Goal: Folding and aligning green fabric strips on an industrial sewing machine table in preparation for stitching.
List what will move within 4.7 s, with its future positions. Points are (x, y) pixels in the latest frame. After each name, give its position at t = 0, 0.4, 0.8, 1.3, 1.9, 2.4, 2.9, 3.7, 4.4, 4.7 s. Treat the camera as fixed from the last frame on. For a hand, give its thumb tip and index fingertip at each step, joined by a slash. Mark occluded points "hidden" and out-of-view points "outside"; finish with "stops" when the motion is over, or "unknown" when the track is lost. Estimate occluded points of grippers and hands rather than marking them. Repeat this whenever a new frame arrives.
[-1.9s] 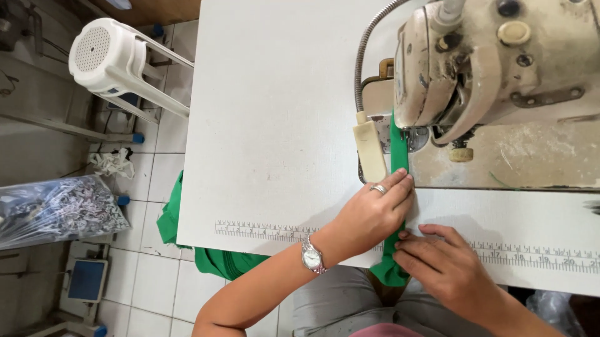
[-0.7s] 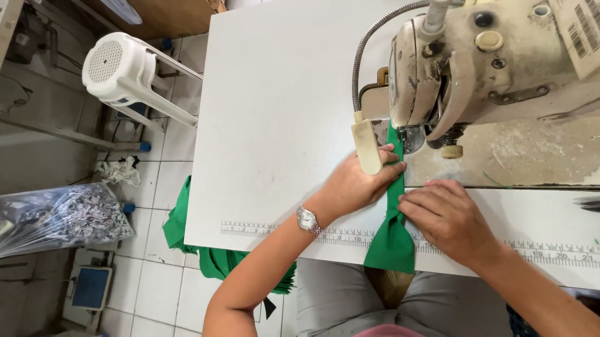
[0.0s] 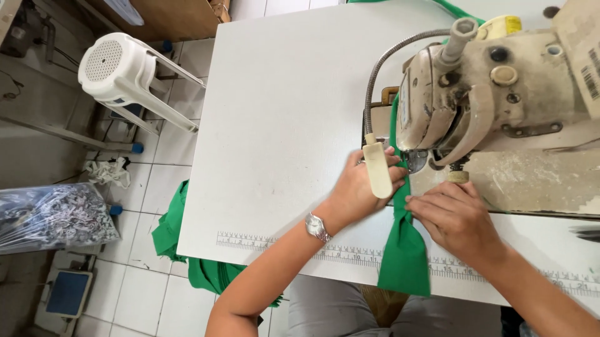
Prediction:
long green fabric strip: (401, 201) (396, 201) (397, 200) (388, 240) (373, 246) (367, 243) (366, 219) (399, 235) (395, 256) (399, 241)
left hand: (401, 180)/(404, 174) (408, 177)/(394, 151) (396, 256)/(385, 250) (372, 318)/(361, 300) (337, 291)/(332, 282) (338, 288)/(333, 280) (325, 283)/(326, 274) (371, 253)/(385, 252) (395, 236)/(393, 239) (393, 210)/(399, 216)
right hand: (411, 204)/(409, 207) (408, 192)/(402, 189) (406, 196)/(402, 188) (398, 287)/(394, 280) (369, 298)/(359, 296) (366, 292)/(358, 295) (340, 272)/(336, 279) (405, 307)/(394, 301) (412, 291)/(400, 302) (406, 292)/(401, 306)

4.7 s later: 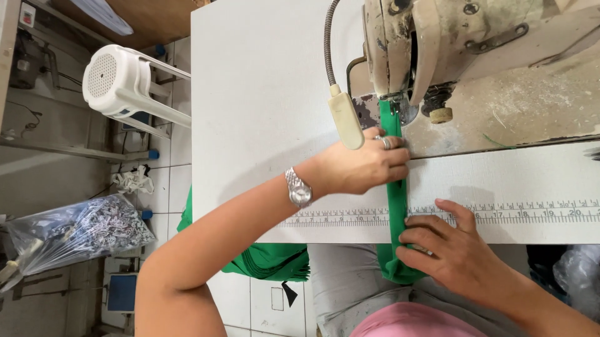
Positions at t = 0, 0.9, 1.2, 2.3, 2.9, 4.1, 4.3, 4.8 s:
long green fabric strip: (397, 195) (398, 197) (398, 195) (398, 200) (395, 186) (396, 184) (396, 183) (393, 176)
left hand: (387, 165)/(394, 170) (392, 171)/(388, 179) (397, 175)/(392, 178) (410, 175)/(407, 177) (393, 160)/(406, 152) (402, 145)/(410, 145) (401, 146)/(400, 149) (400, 150)/(392, 142)
right hand: (408, 243)/(404, 256) (409, 241)/(408, 255) (409, 244)/(412, 257) (412, 259)/(405, 256) (408, 255)/(400, 255) (409, 258)/(404, 258) stops

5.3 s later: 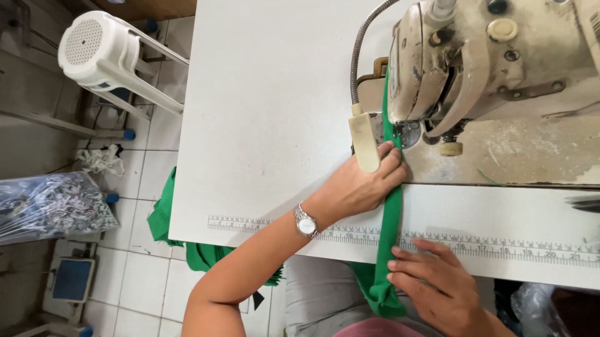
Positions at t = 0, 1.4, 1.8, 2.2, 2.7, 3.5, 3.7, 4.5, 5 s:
long green fabric strip: (393, 201) (395, 221) (394, 216) (396, 219) (398, 213) (397, 204) (396, 192) (394, 198) (396, 204)
left hand: (390, 169)/(403, 165) (390, 197)/(393, 205) (381, 186)/(383, 202) (394, 194)/(392, 206) (400, 203)/(403, 186) (402, 188)/(402, 174) (386, 178)/(396, 169) (397, 161)/(402, 165) (391, 182)/(401, 179)
right hand: (398, 282)/(392, 279) (409, 254)/(396, 247) (409, 250)/(398, 249) (413, 249)/(403, 250) (409, 250)/(402, 249) (405, 254)/(396, 249) (406, 253)/(397, 249) (397, 236)/(396, 233) (412, 255)/(402, 246)

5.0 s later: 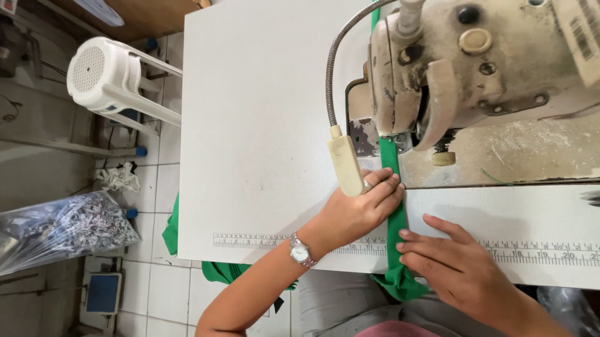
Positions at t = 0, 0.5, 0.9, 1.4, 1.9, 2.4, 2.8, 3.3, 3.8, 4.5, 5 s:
long green fabric strip: (397, 215) (392, 201) (387, 205) (388, 194) (387, 189) (390, 200) (393, 203) (393, 198) (393, 196) (392, 181) (385, 152)
left hand: (390, 191)/(400, 188) (388, 180)/(397, 165) (398, 180)/(397, 164) (403, 204)/(392, 171) (402, 196)/(395, 161) (400, 183)/(396, 153) (397, 187)/(395, 169) (397, 179)/(397, 161) (402, 184)/(401, 173) (391, 188)/(392, 175) (398, 227)/(361, 209)
right hand: (415, 269)/(405, 260) (408, 266)/(397, 257) (396, 269)/(385, 262) (400, 265)/(389, 259) (388, 256)/(381, 253) (402, 240)/(394, 239) (407, 240)/(396, 234) (406, 229)/(395, 226) (402, 214)/(394, 208) (404, 217)/(393, 209) (380, 202)/(373, 198)

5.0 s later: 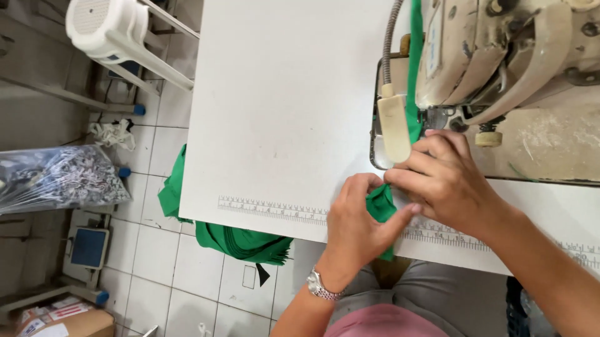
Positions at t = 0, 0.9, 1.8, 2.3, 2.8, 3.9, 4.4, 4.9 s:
long green fabric strip: (412, 131) (412, 129) (410, 146) (415, 144) (413, 153) (413, 130) (416, 138) (413, 131)
left hand: (416, 209)/(378, 188) (378, 185)/(383, 179) (390, 190)/(389, 185) (406, 194)/(411, 187) (405, 198)/(405, 207) (415, 161)/(425, 136) (417, 137)/(414, 125) (415, 144)/(393, 150)
right hand: (397, 183)/(391, 178) (410, 148)/(411, 160) (411, 164)/(408, 158) (424, 178)/(415, 172) (420, 199)/(416, 194) (412, 186)/(411, 182) (433, 153)/(424, 153) (428, 144)/(417, 144)

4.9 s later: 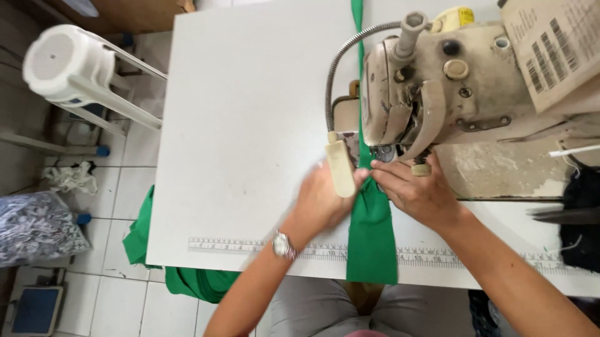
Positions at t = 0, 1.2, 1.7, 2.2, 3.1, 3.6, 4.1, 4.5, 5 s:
long green fabric strip: (367, 164) (370, 223) (357, 235) (350, 231) (336, 239) (371, 237) (376, 232) stops
left hand: (369, 176)/(352, 182) (320, 308)/(317, 307) (322, 291)/(320, 308) (296, 280)/(311, 289) (306, 318)/(312, 295) (338, 244)/(360, 242) (371, 239)/(379, 235) (370, 236)/(371, 237) (361, 216)/(385, 205)
right hand: (380, 175)/(371, 176) (363, 300)/(362, 294) (342, 315)/(340, 315) (332, 311)/(329, 309) (319, 293)/(310, 294) (372, 310)/(368, 309) (393, 296)/(384, 313) (389, 297)/(381, 307) (387, 297)/(379, 306)

